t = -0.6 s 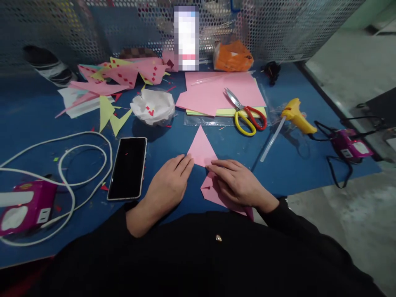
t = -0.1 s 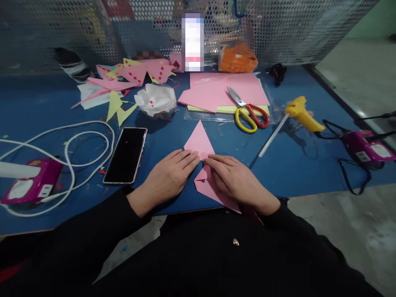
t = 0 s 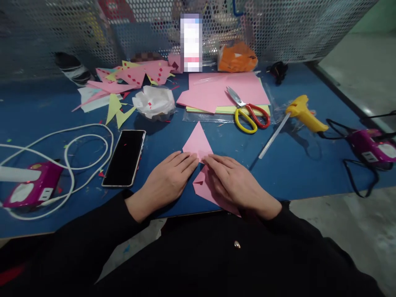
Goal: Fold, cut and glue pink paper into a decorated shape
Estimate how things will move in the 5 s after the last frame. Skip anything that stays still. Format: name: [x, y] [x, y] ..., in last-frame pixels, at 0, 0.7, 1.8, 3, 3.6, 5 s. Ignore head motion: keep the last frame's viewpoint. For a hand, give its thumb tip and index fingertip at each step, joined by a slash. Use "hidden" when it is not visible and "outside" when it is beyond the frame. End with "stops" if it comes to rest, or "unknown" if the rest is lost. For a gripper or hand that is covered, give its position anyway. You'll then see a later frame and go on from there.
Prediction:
folded pink paper shape: [205, 167] [204, 163] [207, 165] [211, 170] [208, 156] [198, 136]
yellow hot glue gun: [303, 112] [303, 112] [303, 112] [352, 73] [235, 113] [300, 72]
left hand: [190, 173]/[200, 160] [188, 171]/[193, 156] [193, 198]/[204, 171] [192, 159]/[191, 154] [191, 143]/[192, 144] [185, 135]/[182, 138]
right hand: [213, 175]/[203, 159] [211, 178]/[204, 162] [217, 184]/[205, 171] [317, 101]/[312, 91] [229, 122]/[223, 122] [286, 95]/[283, 87]

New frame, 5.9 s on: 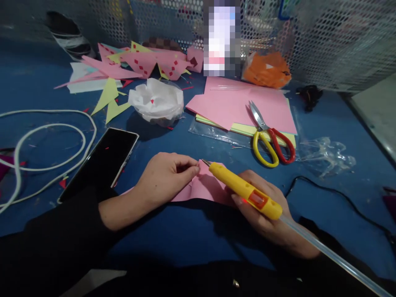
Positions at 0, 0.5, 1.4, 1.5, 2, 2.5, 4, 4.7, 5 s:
folded pink paper shape: [189, 189] [188, 191] [188, 191] [188, 191] [187, 192] [189, 188] [198, 180] stops
yellow hot glue gun: [246, 191] [245, 191] [245, 190] [245, 190] [245, 189] [261, 180] [250, 174] stops
left hand: [197, 167]/[200, 174] [197, 166]/[201, 173] [198, 167]/[204, 172] [198, 167]/[203, 172] [196, 166]/[203, 172] [196, 165]/[199, 170] [219, 227]/[205, 181] [214, 224]/[213, 182] [217, 223]/[214, 178]
right hand: [232, 194]/[233, 193] [231, 195]/[232, 193] [231, 195]/[233, 194] [230, 195]/[233, 194] [231, 194]/[235, 193] [242, 190]/[241, 188] [236, 185]/[237, 184] [237, 184]/[236, 182] [238, 183]/[234, 178]

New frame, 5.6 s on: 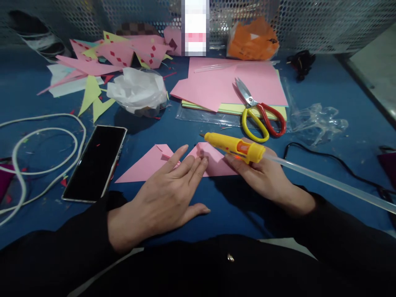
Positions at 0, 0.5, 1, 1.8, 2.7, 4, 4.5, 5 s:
yellow hot glue gun: [236, 148] [241, 140] [240, 140] [237, 136] [239, 137] [232, 141] stops
left hand: [211, 205]/[207, 161] [210, 205]/[203, 153] [213, 208]/[205, 151] [213, 197]/[207, 154] [210, 197]/[208, 160] [209, 200]/[207, 163] stops
right hand: [226, 156]/[224, 156] [229, 147]/[230, 156] [228, 148]/[229, 156] [225, 145]/[227, 154] [226, 147]/[229, 154] [223, 152]/[230, 161] [223, 153]/[232, 162] [223, 152]/[230, 160]

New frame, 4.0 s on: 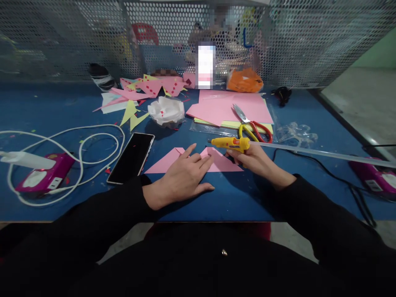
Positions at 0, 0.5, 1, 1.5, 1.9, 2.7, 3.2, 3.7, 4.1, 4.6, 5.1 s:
left hand: [215, 188]/[213, 161] [214, 188]/[213, 161] [214, 188]/[213, 161] [214, 188]/[212, 163] [214, 189]/[212, 163] [216, 188]/[212, 164] [216, 188]/[211, 164] [216, 187]/[211, 164] [216, 191]/[211, 163] [212, 175]/[212, 159] [214, 179]/[214, 159]

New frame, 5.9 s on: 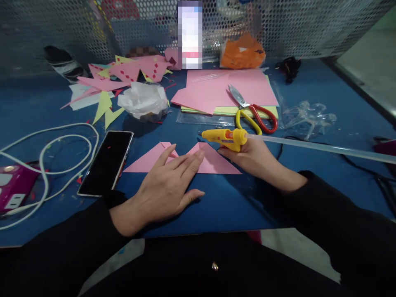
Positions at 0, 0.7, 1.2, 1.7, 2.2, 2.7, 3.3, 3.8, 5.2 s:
folded pink paper shape: [184, 161] [185, 164] [183, 159] [197, 176] [194, 176] stops
yellow hot glue gun: [226, 138] [238, 127] [241, 123] [225, 158] [220, 181] stops
left hand: [205, 192]/[204, 156] [166, 151]/[174, 147] [172, 152]/[169, 153] [179, 176]/[179, 175] [173, 175]/[176, 178] stops
right hand: [219, 149]/[219, 147] [223, 143]/[225, 141] [226, 140]/[229, 141] [216, 167]/[219, 170] [211, 185]/[211, 182] [213, 188]/[211, 182] [210, 186]/[212, 183] [212, 184]/[213, 183] [212, 183]/[214, 184]

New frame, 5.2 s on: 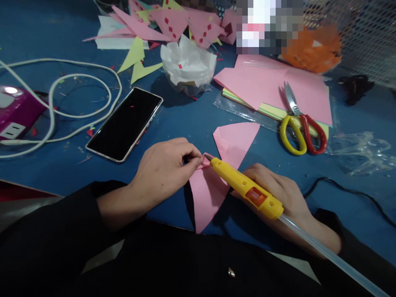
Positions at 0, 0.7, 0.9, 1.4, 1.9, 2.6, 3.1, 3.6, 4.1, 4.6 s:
yellow hot glue gun: [247, 188] [247, 188] [247, 188] [247, 188] [247, 188] [248, 188] [247, 188] [246, 186] [278, 172] [274, 167]
left hand: [197, 158]/[200, 164] [198, 158]/[201, 164] [197, 158]/[200, 164] [198, 158]/[201, 164] [199, 158]/[201, 165] [200, 158]/[201, 165] [199, 158]/[200, 166] [199, 158]/[200, 165] [194, 159]/[201, 162] [200, 186]/[210, 169]
right hand: [240, 185]/[240, 187] [239, 186]/[241, 187] [239, 187]/[240, 187] [240, 186]/[241, 188] [240, 185]/[241, 188] [241, 186]/[243, 190] [241, 187]/[243, 190] [240, 190]/[242, 189] [255, 180]/[261, 182] [259, 175]/[260, 177]

